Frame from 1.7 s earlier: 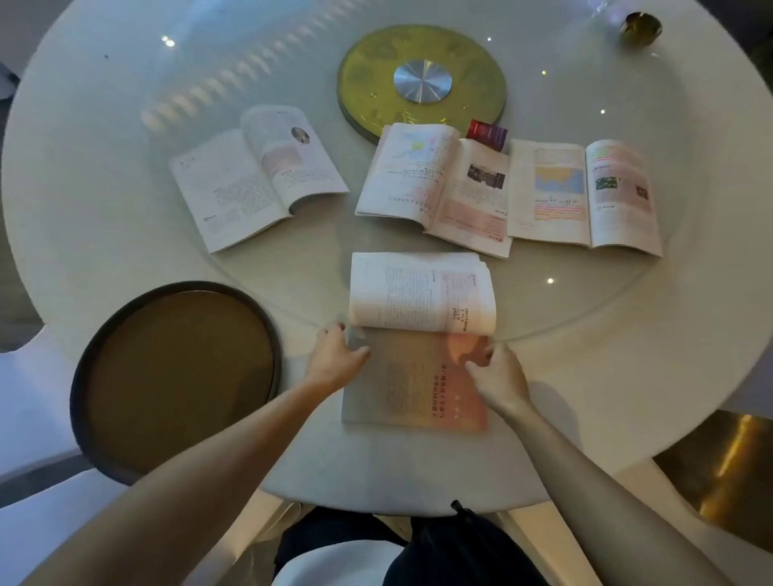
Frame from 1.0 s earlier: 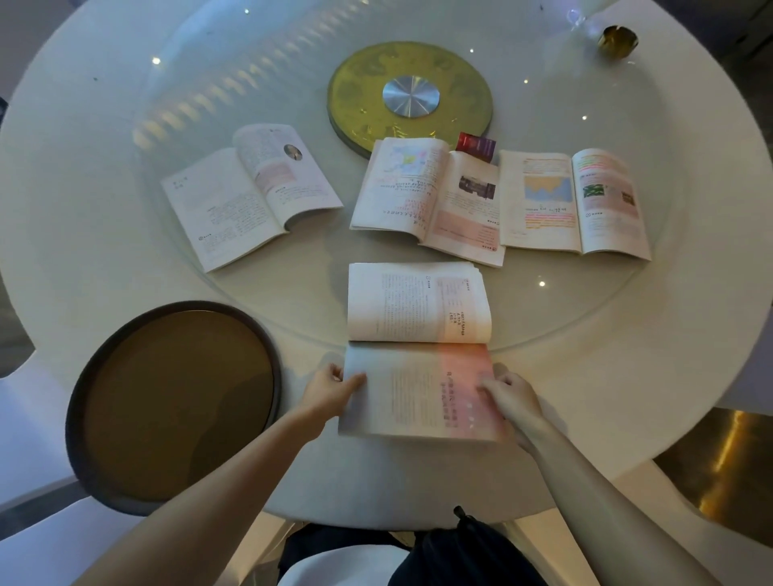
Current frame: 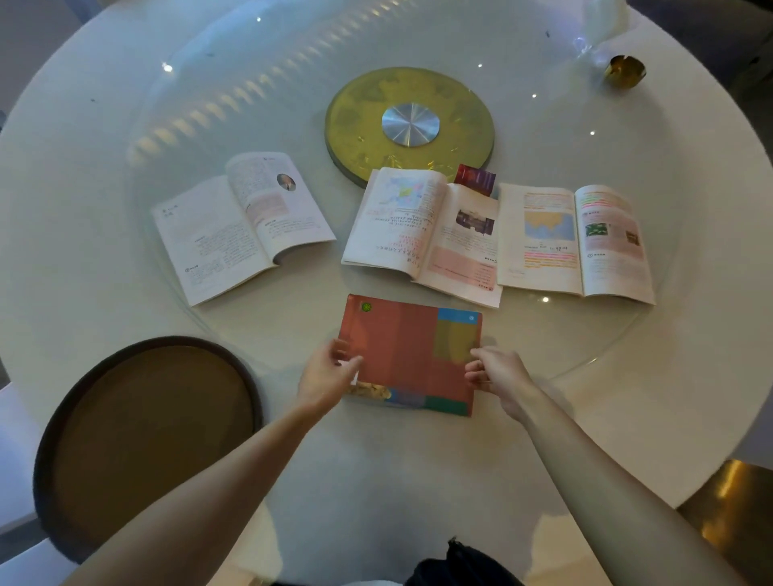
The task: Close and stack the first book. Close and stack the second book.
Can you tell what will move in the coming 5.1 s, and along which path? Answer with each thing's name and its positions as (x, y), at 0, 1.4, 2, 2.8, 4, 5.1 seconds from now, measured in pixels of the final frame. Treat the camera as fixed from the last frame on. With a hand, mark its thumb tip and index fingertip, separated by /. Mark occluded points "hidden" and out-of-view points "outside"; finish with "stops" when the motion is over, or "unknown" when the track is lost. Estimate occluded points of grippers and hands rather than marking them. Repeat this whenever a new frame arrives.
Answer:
Chinese history textbook with yellow crowd cover: (409, 355) (383, 354) (380, 358) (373, 355) stops
beige world history book: (243, 226) (243, 226) (243, 226) (238, 221) (243, 243) (316, 343)
left hand: (365, 361)/(357, 354) (342, 343)/(354, 344) (342, 358)/(336, 345) (202, 283)/(181, 286) (187, 310)/(180, 305) (307, 394)/(298, 370)
right hand: (477, 355)/(468, 359) (429, 371)/(422, 371) (428, 365)/(430, 360) (300, 234)/(319, 228) (308, 246)/(303, 237) (350, 371)/(343, 346)

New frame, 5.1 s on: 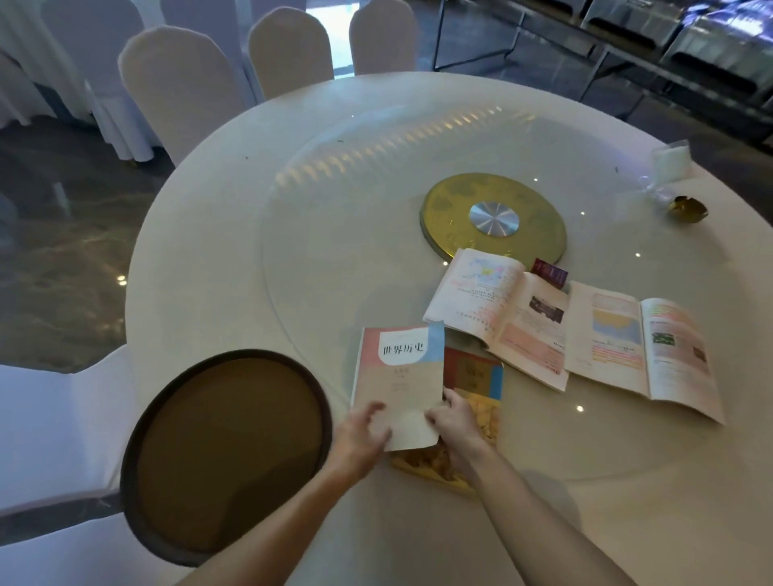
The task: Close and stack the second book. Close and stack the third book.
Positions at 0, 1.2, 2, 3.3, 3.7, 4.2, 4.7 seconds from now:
beige world history book: (399, 384) (451, 416) stops
colorful blue-green world history textbook: (500, 315) (500, 315) (503, 310) (543, 307) (532, 310) (530, 328) (490, 390)
left hand: (389, 427)/(382, 404) (410, 422)/(405, 432) (464, 316)/(443, 304) (507, 331)/(521, 311) (503, 293)/(509, 290) (463, 292)/(439, 281) (435, 405)/(434, 396)
right hand: (429, 416)/(423, 392) (497, 455)/(488, 460) (561, 372)/(563, 377) (556, 319)/(549, 305) (568, 330)/(599, 317) (572, 350)/(557, 346) (531, 398)/(517, 404)

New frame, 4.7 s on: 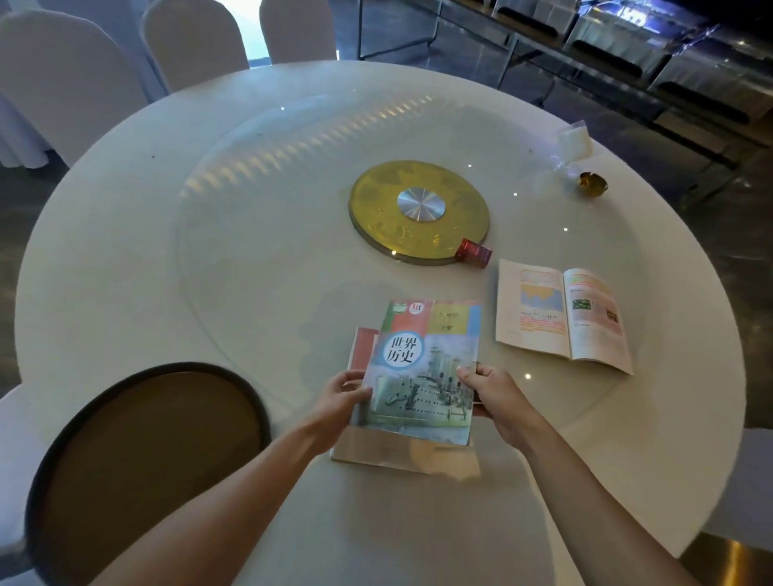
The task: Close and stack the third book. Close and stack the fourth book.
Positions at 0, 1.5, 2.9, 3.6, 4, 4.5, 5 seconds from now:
colorful blue-green world history textbook: (423, 371) (391, 400) (370, 365) stops
Chinese history textbook with horse chariot cover: (564, 314) (564, 314) (564, 314) (568, 315) (567, 314) (548, 305) (539, 316)
left hand: (370, 393)/(369, 385) (347, 409)/(358, 405) (462, 331)/(457, 330) (515, 319)/(495, 322) (529, 325)/(500, 328) (520, 312)/(523, 323) (527, 334)/(531, 335)
right hand: (457, 372)/(446, 380) (429, 422)/(434, 430) (534, 357)/(534, 364) (627, 351)/(633, 360) (628, 354)/(634, 357) (560, 335)/(554, 333) (586, 346)/(584, 345)

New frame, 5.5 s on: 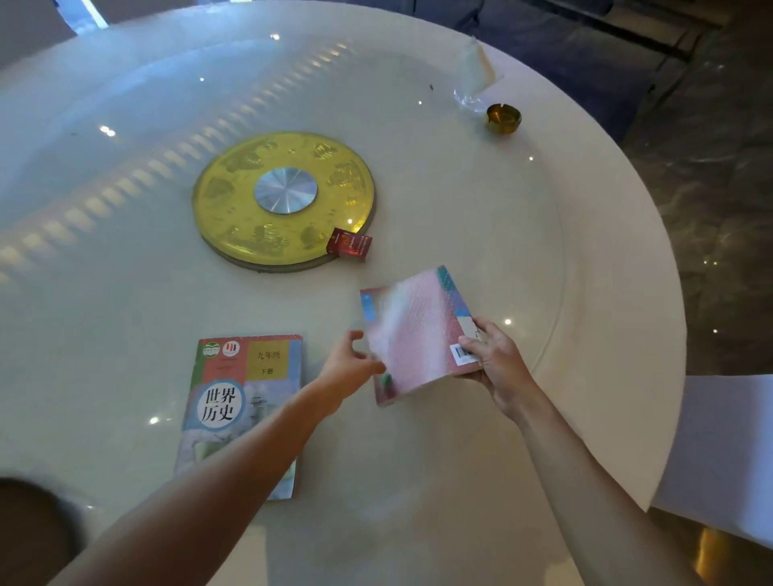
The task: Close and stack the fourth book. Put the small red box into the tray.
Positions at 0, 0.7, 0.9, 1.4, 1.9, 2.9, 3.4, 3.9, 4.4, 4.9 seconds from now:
Chinese history textbook with horse chariot cover: (420, 333) (304, 401) (284, 408) (211, 450) (232, 460) (244, 420) stops
small red box: (349, 244) (349, 244) (349, 244) (349, 244) (349, 244) (349, 244) (349, 244) (349, 244) (349, 244) (330, 266)
left hand: (381, 365)/(367, 340) (284, 413)/(297, 398) (236, 423)/(251, 400) (134, 469)/(168, 433) (162, 468)/(170, 440) (176, 442)/(192, 426) (182, 445)/(198, 427) (247, 311)/(249, 305) (325, 247)/(318, 235) (310, 265)/(304, 264)
right hand: (459, 341)/(458, 318) (336, 432)/(336, 421) (336, 407)/(361, 374) (248, 444)/(243, 444) (275, 455)/(272, 454) (289, 435)/(282, 441) (286, 431)/(284, 445) (348, 343)/(356, 357) (369, 262)/(370, 264) (339, 269)/(344, 273)

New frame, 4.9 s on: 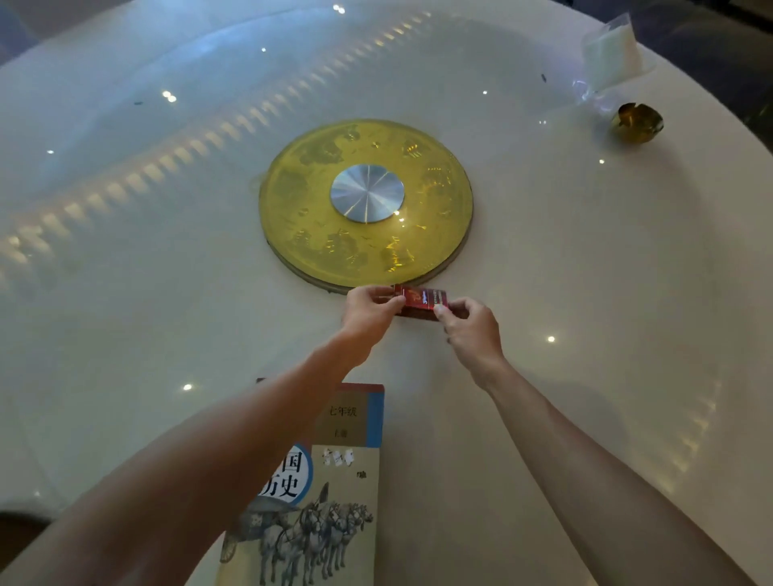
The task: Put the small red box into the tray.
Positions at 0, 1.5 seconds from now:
small red box: (420, 301) outside
left hand: (400, 300)/(389, 294) outside
right hand: (434, 308)/(438, 311) outside

